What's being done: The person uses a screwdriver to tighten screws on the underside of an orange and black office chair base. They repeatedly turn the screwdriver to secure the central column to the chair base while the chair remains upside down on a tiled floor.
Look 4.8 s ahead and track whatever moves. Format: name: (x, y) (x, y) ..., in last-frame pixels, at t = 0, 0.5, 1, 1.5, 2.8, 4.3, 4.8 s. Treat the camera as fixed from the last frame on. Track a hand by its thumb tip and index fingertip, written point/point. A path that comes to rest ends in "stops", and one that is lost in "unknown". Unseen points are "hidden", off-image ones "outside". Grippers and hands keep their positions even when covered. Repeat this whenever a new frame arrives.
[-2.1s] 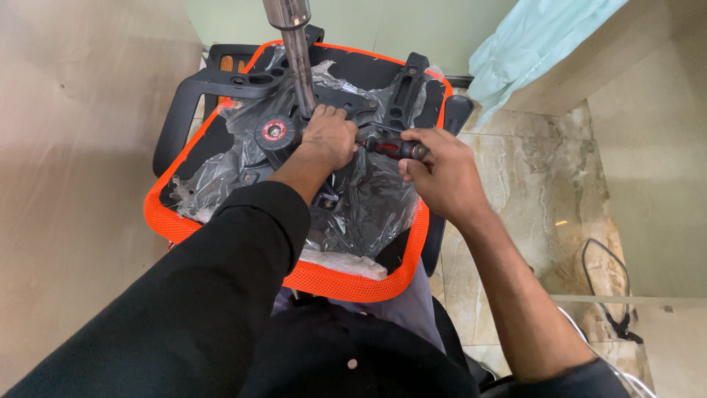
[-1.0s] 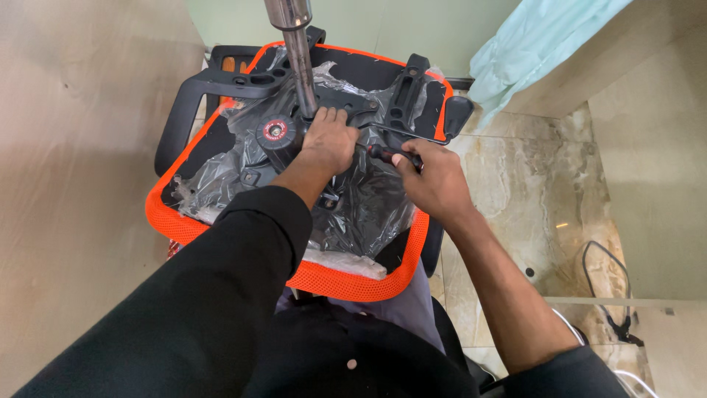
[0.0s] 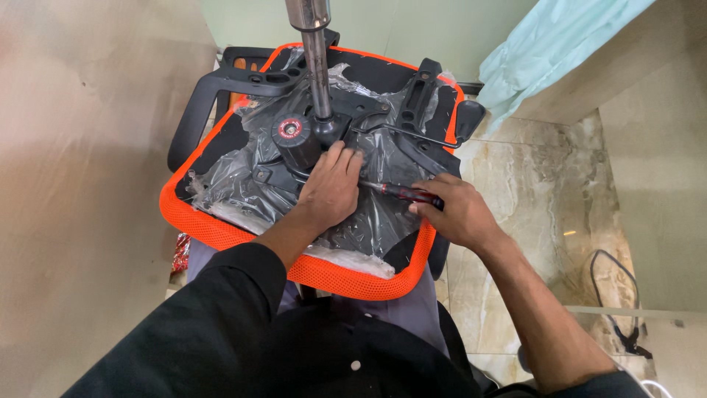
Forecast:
red and black screwdriver: (400, 191) (396, 179) (396, 171) (395, 167) (394, 171) (390, 165) (392, 159)
left hand: (355, 183)/(360, 151) (353, 187)/(349, 173) (353, 186)/(350, 172) (350, 185)/(351, 165) (348, 183)/(354, 164) stops
right hand: (413, 212)/(413, 188) (409, 191)/(414, 168) (402, 180)/(413, 156) (412, 177)/(411, 152) (423, 188)/(408, 164) (406, 172)/(416, 157) (409, 162)/(416, 145)

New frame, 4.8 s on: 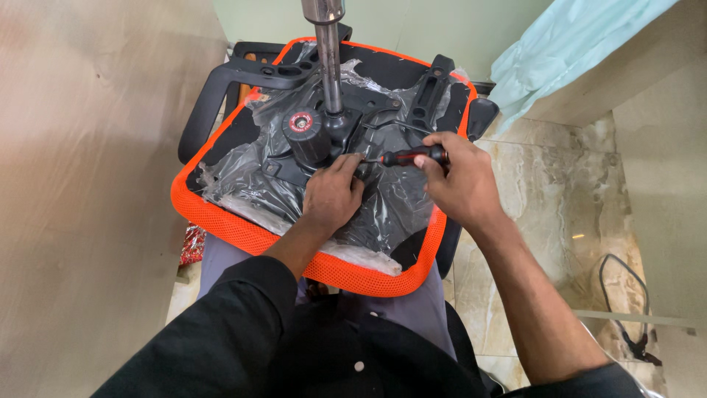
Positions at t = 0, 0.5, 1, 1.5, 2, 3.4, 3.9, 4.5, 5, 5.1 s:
red and black screwdriver: (401, 158) (402, 158) (403, 160) (399, 161) (399, 160) (400, 171) (398, 165) (395, 172) (399, 176) (402, 167)
left hand: (356, 182)/(359, 157) (357, 181)/(360, 154) (357, 182)/(361, 159) (358, 181)/(361, 156) (357, 182)/(359, 158) (357, 181)/(361, 157) (361, 172)/(365, 152) (365, 168)/(372, 156) (355, 173)/(359, 161) (354, 172)/(360, 159)
right hand: (418, 161)/(426, 144) (423, 160)/(429, 143) (425, 169)/(424, 149) (415, 169)/(420, 148) (418, 167)/(420, 140) (413, 180)/(419, 155) (421, 155)/(424, 165) (409, 179)/(413, 175) (419, 197)/(413, 176) (426, 181)/(424, 162)

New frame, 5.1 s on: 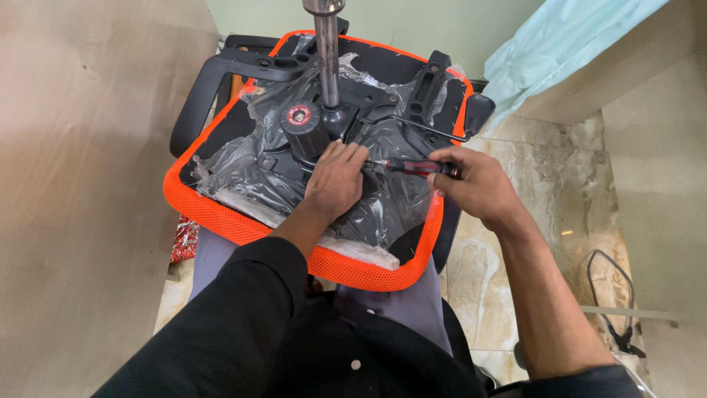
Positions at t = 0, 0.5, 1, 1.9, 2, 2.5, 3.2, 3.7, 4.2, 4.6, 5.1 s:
red and black screwdriver: (407, 166) (408, 162) (407, 159) (406, 154) (405, 159) (403, 162) (403, 160) (402, 158) (404, 160) (400, 150) (402, 156)
right hand: (431, 181)/(429, 162) (438, 152)/(440, 164) (436, 152)/(438, 158) (436, 145)/(438, 157) (434, 152)/(438, 160) (427, 153)/(431, 162) (432, 157)/(433, 160) (429, 157)/(440, 170) (430, 159)/(435, 167) (427, 143)/(438, 141) (427, 160)/(433, 150)

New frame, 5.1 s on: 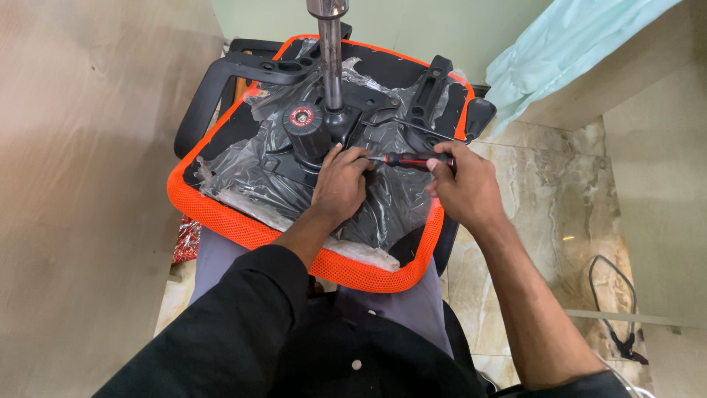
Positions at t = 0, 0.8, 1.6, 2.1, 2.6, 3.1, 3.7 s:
red and black screwdriver: (405, 159) (409, 164) (406, 156) (406, 156) (407, 163) (407, 175) (404, 167)
left hand: (359, 175)/(370, 167) (358, 176)/(371, 166) (359, 176)/(370, 168) (356, 176)/(371, 162) (357, 177)/(371, 164) (358, 175)/(370, 170) (353, 181)/(361, 183)
right hand: (431, 163)/(436, 153) (430, 171)/(440, 161) (433, 163)/(437, 148) (432, 174)/(433, 150) (424, 175)/(435, 152) (411, 188)/(429, 175) (422, 188)/(421, 161)

